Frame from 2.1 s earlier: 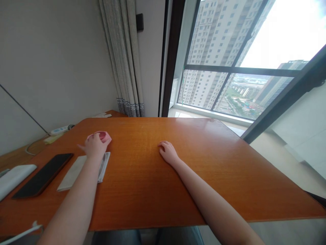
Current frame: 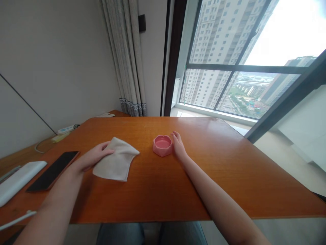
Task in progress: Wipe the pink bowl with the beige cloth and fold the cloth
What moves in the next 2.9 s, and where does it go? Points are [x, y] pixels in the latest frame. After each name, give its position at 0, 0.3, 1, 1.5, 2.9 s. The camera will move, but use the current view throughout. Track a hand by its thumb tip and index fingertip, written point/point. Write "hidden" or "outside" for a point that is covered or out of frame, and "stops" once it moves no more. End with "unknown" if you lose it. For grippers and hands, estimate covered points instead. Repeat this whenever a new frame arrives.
pink bowl: [162, 145] [162, 145] [162, 145] [164, 137] [160, 138]
beige cloth: [117, 160] [164, 148] [176, 131] [163, 145] [161, 147]
left hand: [116, 151]/[116, 149] [152, 136]/[155, 137] [155, 140]/[152, 136] [160, 140]/[158, 135] [161, 143]/[155, 132]
right hand: [175, 135]/[173, 132] [183, 131]/[174, 138] [173, 140]/[171, 135] [160, 149]/[159, 145] [159, 150]/[155, 145]

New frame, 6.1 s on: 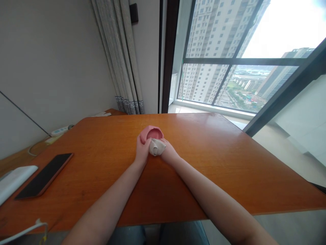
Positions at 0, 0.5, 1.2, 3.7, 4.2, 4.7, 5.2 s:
pink bowl: [151, 134] [152, 135] [152, 134] [158, 150] [158, 147] [153, 142] [153, 138]
beige cloth: [157, 147] [158, 147] [157, 147] [166, 139] [166, 138] [164, 138] [163, 137]
left hand: [151, 137]/[147, 133] [152, 138]/[148, 136] [150, 137]/[147, 137] [156, 137]/[159, 133] [155, 135]/[159, 132] [150, 133]/[157, 129] [155, 136]/[155, 128]
right hand: [155, 147]/[151, 143] [154, 146]/[152, 143] [155, 146]/[151, 143] [162, 141]/[162, 130] [163, 139]/[165, 130] [160, 142]/[164, 129] [160, 140]/[163, 130]

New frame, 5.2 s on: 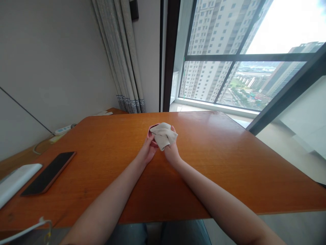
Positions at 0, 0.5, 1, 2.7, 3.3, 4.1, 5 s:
pink bowl: [154, 137] [155, 145] [162, 147] [152, 137] [154, 137] [161, 143] [159, 145]
beige cloth: [164, 135] [165, 136] [167, 137] hidden [166, 132] [169, 128] [164, 133]
left hand: [156, 135]/[156, 126] [153, 134]/[156, 129] [158, 136]/[163, 134] [148, 132]/[151, 129] [151, 132]/[154, 130] [158, 135]/[163, 133] [154, 134]/[158, 132]

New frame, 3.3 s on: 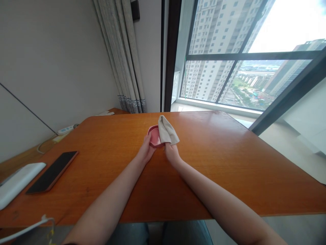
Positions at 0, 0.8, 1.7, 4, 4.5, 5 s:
pink bowl: [155, 137] [163, 143] [160, 145] [162, 143] [153, 135] [157, 140]
beige cloth: [167, 132] [170, 128] [165, 133] [168, 126] [167, 144] [173, 133]
left hand: [153, 132]/[155, 130] [159, 135]/[165, 133] [156, 134]/[160, 132] [156, 135]/[160, 134] [147, 133]/[149, 131] [150, 134]/[153, 133]
right hand: [166, 136]/[164, 128] [171, 133]/[169, 125] [168, 135]/[163, 129] [172, 131]/[169, 129] [163, 138]/[161, 138] [170, 134]/[167, 133]

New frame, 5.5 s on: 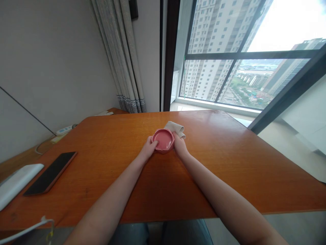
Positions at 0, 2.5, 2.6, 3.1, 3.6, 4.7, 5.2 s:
pink bowl: [163, 140] [164, 135] [175, 131] [204, 130] [204, 131] [207, 132] [207, 132]
beige cloth: [175, 129] [160, 155] [160, 155] [160, 155] [160, 155] [162, 153] [157, 139]
left hand: [159, 141]/[158, 139] [150, 133]/[156, 133] [154, 135]/[159, 135] [162, 141]/[163, 143] [173, 169]/[169, 159] [160, 138]/[159, 143] [133, 130]/[133, 131]
right hand: [174, 131]/[171, 130] [171, 132]/[169, 128] [182, 128]/[180, 126] [213, 127]/[213, 128] [214, 130]/[212, 128] [169, 133]/[164, 136] [166, 145]/[166, 138]

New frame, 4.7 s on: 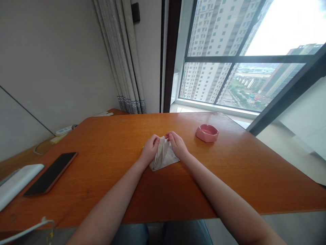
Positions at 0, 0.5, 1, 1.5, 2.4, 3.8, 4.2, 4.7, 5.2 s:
beige cloth: [164, 154] [158, 140] [161, 140] [161, 143] [161, 143] [152, 140] [157, 141] [157, 141] [187, 150]
left hand: [161, 139]/[161, 144] [134, 131]/[135, 132] [157, 141]/[157, 142] [159, 143]/[161, 140] [143, 143]/[142, 134] unknown
right hand: [170, 135]/[165, 138] [167, 146]/[167, 140] [160, 149]/[161, 141] [161, 148]/[164, 148] [172, 138]/[179, 133] [166, 146]/[162, 141] [172, 139]/[167, 132] [160, 143]/[158, 141] [190, 154]/[190, 153]

